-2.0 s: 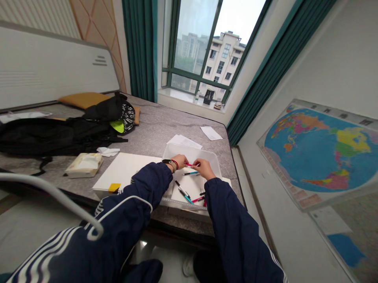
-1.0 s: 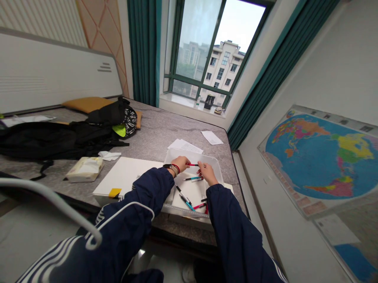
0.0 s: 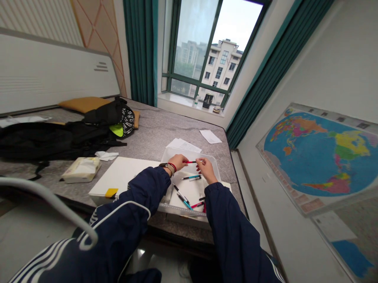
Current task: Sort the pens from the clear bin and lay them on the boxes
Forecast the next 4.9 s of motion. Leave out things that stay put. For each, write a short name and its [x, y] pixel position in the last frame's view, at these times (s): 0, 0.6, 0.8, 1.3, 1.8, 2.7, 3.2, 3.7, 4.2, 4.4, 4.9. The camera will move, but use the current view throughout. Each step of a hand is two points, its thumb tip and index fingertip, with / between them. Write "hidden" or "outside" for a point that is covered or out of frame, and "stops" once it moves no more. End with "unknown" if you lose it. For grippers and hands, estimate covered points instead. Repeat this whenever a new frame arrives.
red and black pen: [191, 162] [192, 164] [191, 162] [188, 156] [188, 165] [184, 148] [189, 153] [190, 162] [187, 158] [185, 155] [183, 149]
left hand: [187, 165]/[189, 163] [190, 171]/[190, 168] [188, 167]/[189, 166] [189, 162]/[189, 161] [187, 170]/[187, 169] [188, 151]/[187, 150] [191, 157]/[190, 156] [191, 167]/[190, 165] [190, 163]/[189, 164] [190, 159]/[188, 160] [188, 150]/[186, 153]
right hand: [197, 159]/[197, 163] [195, 159]/[196, 162] [190, 164]/[191, 163] [185, 183]/[188, 183] [185, 194]/[188, 192] [173, 187]/[171, 181] [172, 189]/[170, 186] [173, 198]/[175, 197] [179, 214]/[174, 214] [177, 208]/[175, 207] [191, 161]/[194, 161]

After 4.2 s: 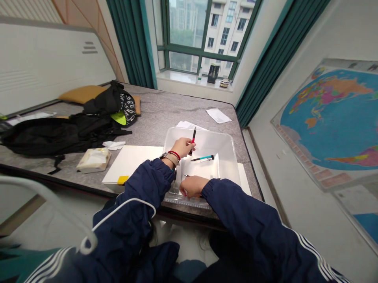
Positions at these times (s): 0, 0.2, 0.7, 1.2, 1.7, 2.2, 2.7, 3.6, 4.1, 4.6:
red and black pen: [193, 141] [191, 138] [188, 131] stops
left hand: [197, 146]/[196, 147] [197, 141]/[194, 143] [194, 132]/[192, 135] stops
right hand: [190, 197]/[185, 196] [188, 191]/[185, 190] [198, 144]/[201, 143] [203, 140]/[204, 140] [201, 138]/[201, 143] [201, 138]/[201, 142] [205, 135]/[202, 144] [201, 138]/[202, 143] [199, 140]/[200, 144] [197, 143]/[198, 146]

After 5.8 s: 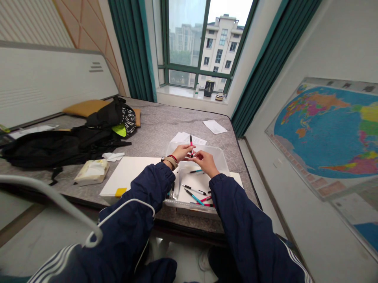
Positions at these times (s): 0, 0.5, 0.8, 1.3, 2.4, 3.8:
red and black pen: [191, 145] [193, 145] [190, 146] [191, 145] [188, 147] [195, 155]
teal and black pen: [194, 197] [194, 197] [194, 197] [194, 197] [196, 198] [198, 157]
white pen with black grip: [195, 190] [195, 190] [195, 190] [195, 190] [188, 191] [201, 155]
left hand: [195, 147]/[196, 147] [196, 148]/[197, 149] [193, 147]/[194, 147] [192, 148]/[192, 148] [191, 151]/[191, 149] [201, 162]/[197, 161]
right hand: [190, 159]/[195, 158] [191, 159]/[194, 160] [191, 166]/[194, 164] [191, 188]/[192, 184] [190, 198]/[191, 193] [198, 151]/[203, 153]

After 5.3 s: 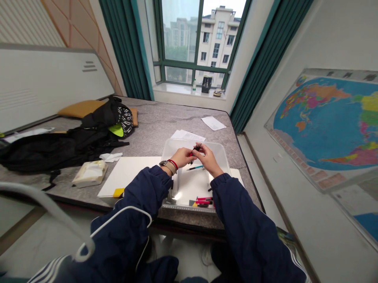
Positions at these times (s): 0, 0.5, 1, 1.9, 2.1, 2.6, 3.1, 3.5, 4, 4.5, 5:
red and black pen: [194, 153] [186, 149] [184, 147] [182, 141] [182, 141] [185, 141] [185, 141] [186, 142] stops
teal and black pen: [197, 150] [189, 146] [187, 146] [186, 141] [185, 141] [188, 141] stops
white pen with black grip: [199, 149] [190, 144] [188, 143] [186, 139] [186, 138] [188, 139] [188, 139] stops
left hand: [197, 158]/[195, 160] [192, 152]/[189, 155] [191, 150]/[186, 153] [191, 138]/[191, 140] [190, 138]/[191, 139] [193, 139]/[194, 140] stops
right hand: [195, 151]/[195, 145] [193, 190]/[191, 187] [199, 199]/[196, 196] [195, 153]/[197, 152] [195, 151]/[196, 150] [195, 152]/[197, 151] [196, 151]/[196, 150] stops

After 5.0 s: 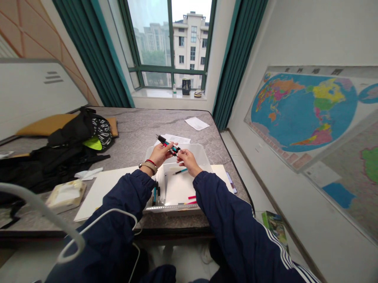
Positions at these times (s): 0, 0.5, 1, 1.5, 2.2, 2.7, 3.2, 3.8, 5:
red and black pen: [167, 145] [166, 145] [167, 147] [116, 163] [120, 176] [116, 177] [106, 184] stops
teal and black pen: [169, 146] [169, 146] [171, 148] [120, 162] [123, 177] [118, 179] [111, 185] stops
white pen with black grip: [169, 144] [169, 143] [171, 145] [123, 161] [125, 178] [121, 178] [115, 184] stops
white pen with black grip: hidden hidden hidden [184, 176] [184, 176] [184, 176] [184, 176] [186, 176] [170, 167]
clear plastic bin: [178, 177] [178, 177] [178, 177] [177, 180] [173, 183] [173, 183] [174, 185] [176, 182] [175, 182]
left hand: [174, 143]/[175, 144] [173, 143]/[174, 144] [174, 145]/[175, 146] [130, 163]/[128, 163] [120, 184]/[120, 181] [119, 182]/[117, 178] [138, 167]/[140, 160] [184, 176]/[182, 173] [166, 167]/[166, 166]
right hand: [177, 151]/[179, 155] [178, 151]/[177, 157] [182, 177]/[184, 174] [187, 212]/[185, 205] [197, 215]/[187, 215] [197, 216]/[189, 214] [201, 217]/[191, 217] [194, 214]/[185, 213] [163, 195]/[155, 194]

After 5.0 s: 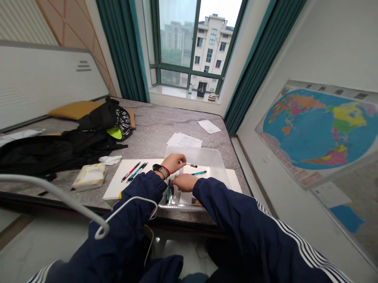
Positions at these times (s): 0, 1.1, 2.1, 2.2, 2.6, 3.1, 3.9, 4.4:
white pen with black grip: [190, 164] [185, 162] [181, 165] [183, 165] [190, 167] [190, 170] stops
black pen: hidden hidden [184, 169] [193, 158] [201, 151] [194, 157] stops
left hand: [185, 164]/[185, 163] [186, 165]/[193, 158] [183, 163]/[187, 156] [185, 164]/[188, 156] [191, 168]/[194, 156] stops
right hand: [179, 189]/[172, 187] [175, 187]/[174, 188] [185, 178]/[184, 175] [191, 165]/[192, 162] [198, 156]/[200, 154] [192, 162]/[194, 160] stops

